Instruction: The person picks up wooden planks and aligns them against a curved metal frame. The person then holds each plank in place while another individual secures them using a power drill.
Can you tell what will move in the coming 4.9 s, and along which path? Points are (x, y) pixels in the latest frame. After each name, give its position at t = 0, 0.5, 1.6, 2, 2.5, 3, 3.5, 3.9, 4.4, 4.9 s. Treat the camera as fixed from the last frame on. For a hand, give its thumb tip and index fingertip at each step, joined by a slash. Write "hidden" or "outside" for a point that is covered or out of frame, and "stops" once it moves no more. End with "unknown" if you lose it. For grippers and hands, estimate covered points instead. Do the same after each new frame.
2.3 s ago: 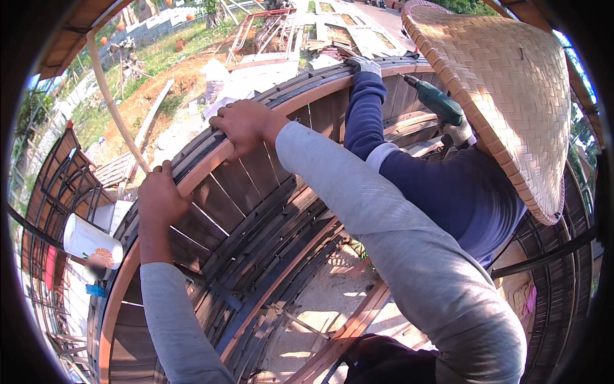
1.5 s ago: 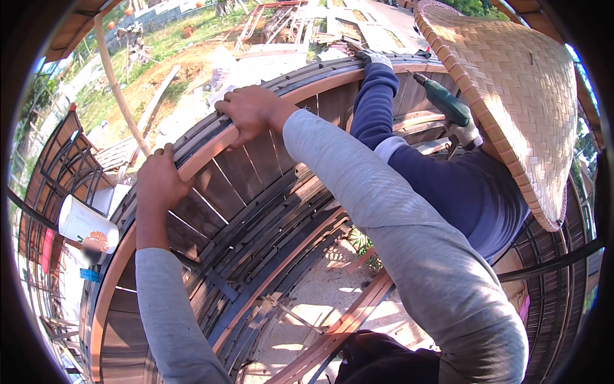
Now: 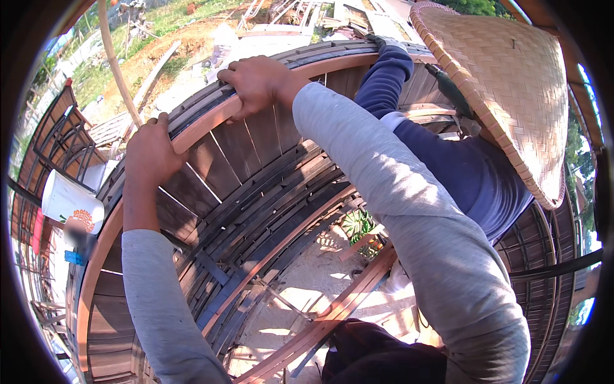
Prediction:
long reddish wooden plank: (207, 122) (207, 122) (208, 123) (208, 122) (208, 122) (208, 122) (207, 122) (209, 123) (209, 124) (224, 112)
right hand: (230, 122)/(226, 80) (231, 122)/(227, 80) (231, 122)/(227, 79) (232, 121)/(227, 79) (231, 123)/(226, 78) (231, 122)/(227, 79) (231, 121)/(226, 78) (233, 120)/(228, 78) (234, 119)/(227, 81) (275, 99)/(252, 66)

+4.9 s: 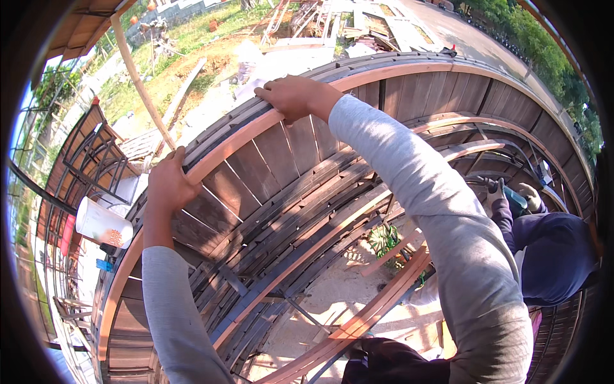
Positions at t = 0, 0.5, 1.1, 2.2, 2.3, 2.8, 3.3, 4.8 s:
long reddish wooden plank: (238, 140) (236, 140) (242, 138) (271, 123) (272, 121) (265, 128) stops
left hand: (195, 183)/(182, 151) (201, 183)/(184, 150) (207, 180)/(191, 157) (245, 145)/(230, 123) (246, 145)/(232, 123) (257, 143)/(238, 126) (257, 145)/(236, 124) (264, 141)/(239, 121)
right hand: (286, 124)/(262, 93) (288, 123)/(264, 94) (289, 122)/(265, 89) (293, 125)/(270, 90) (293, 124)/(269, 90) (266, 140)/(242, 101) (267, 137)/(247, 106) (267, 146)/(246, 103)

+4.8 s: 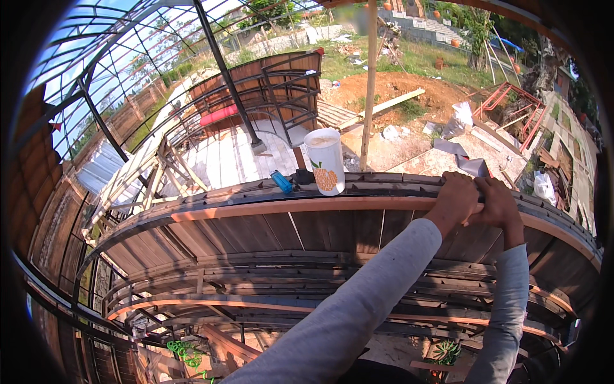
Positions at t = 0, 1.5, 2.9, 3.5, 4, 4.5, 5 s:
long reddish wooden plank: (477, 208) (461, 203) (458, 200) (461, 202) (462, 200) (445, 200) (447, 201)
left hand: (468, 218)/(464, 188) (449, 216)/(453, 179) (447, 212)/(452, 177) (450, 214)/(455, 178) (451, 214)/(456, 176) (418, 213)/(422, 169) (421, 205)/(424, 174)
right hand: (468, 224)/(477, 180) (454, 222)/(469, 181) (453, 216)/(465, 181) (455, 220)/(468, 180) (455, 220)/(469, 181) (458, 219)/(472, 183) (462, 219)/(475, 182)

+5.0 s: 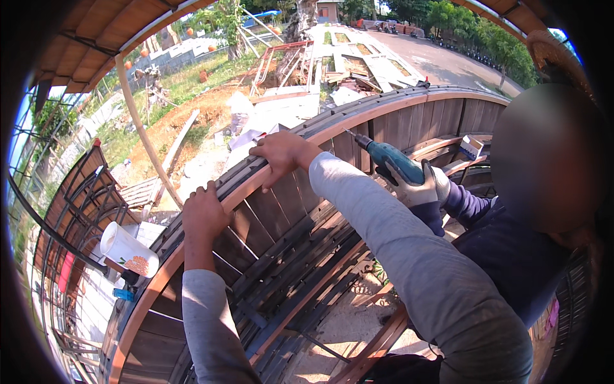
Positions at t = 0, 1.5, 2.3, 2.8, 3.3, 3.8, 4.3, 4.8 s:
long reddish wooden plank: (245, 190) (250, 187) (248, 187) (249, 186) (248, 186) (251, 186) (253, 186) (221, 212)
left hand: (227, 213)/(210, 188) (232, 212)/(212, 189) (231, 212)/(212, 187) (231, 213)/(213, 187) (230, 213)/(211, 187) (233, 212)/(212, 185) (241, 230)/(213, 190) (141, 341)/(101, 315)
right hand: (269, 189)/(257, 153) (270, 187)/(255, 150) (270, 187)/(255, 151) (271, 187)/(256, 150) (270, 188)/(255, 150) (271, 187)/(256, 149) (274, 182)/(256, 148) (277, 180)/(255, 144)

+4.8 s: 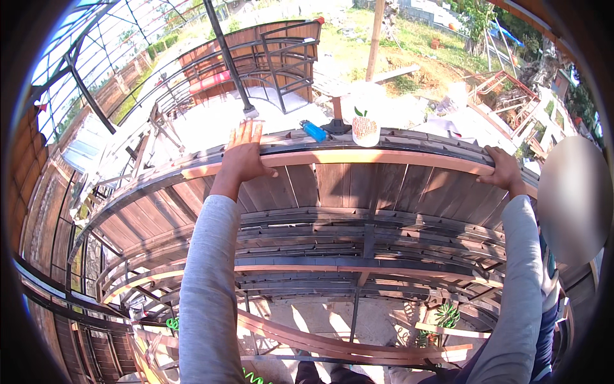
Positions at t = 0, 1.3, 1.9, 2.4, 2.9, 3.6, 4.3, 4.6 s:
long reddish wooden plank: (446, 162) (447, 162) (422, 157) (425, 157) (429, 161) (423, 161) (429, 160) (422, 156)
left hand: (276, 171)/(264, 124) (289, 168)/(282, 136) (285, 166)/(283, 138) (284, 166)/(284, 136) (250, 178)/(244, 135) (253, 185)/(243, 138) (279, 164)/(278, 134) (274, 162)/(277, 135)
right hand: (482, 182)/(488, 146) (326, 140)/(322, 126) (278, 175)/(277, 145) (295, 150)/(287, 133) (301, 149)/(296, 135) (304, 153)/(296, 135) (287, 151)/(288, 143) (279, 149)/(282, 138)

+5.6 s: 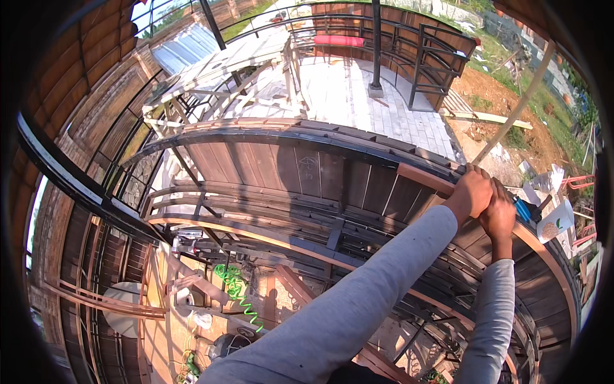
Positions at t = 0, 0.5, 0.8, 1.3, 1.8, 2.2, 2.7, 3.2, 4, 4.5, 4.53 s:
long reddish wooden plank: (556, 272) (550, 259) (552, 261) (555, 261) (558, 266) (558, 266) (538, 241) (554, 254) (555, 263) stops
left hand: (477, 202)/(479, 182) (479, 198)/(478, 188) (483, 201)/(482, 193) (479, 200)/(479, 189) (477, 199)/(479, 182) (475, 202)/(477, 181) (476, 195)/(475, 180) (465, 186)/(468, 172) (467, 190)/(470, 175) stops
right hand: (482, 205)/(490, 176) (483, 200)/(491, 175) (486, 202)/(494, 176) (481, 201)/(491, 175) (480, 202)/(489, 176) (479, 205)/(488, 176) (478, 201)/(486, 175) (469, 194)/(477, 175) stops

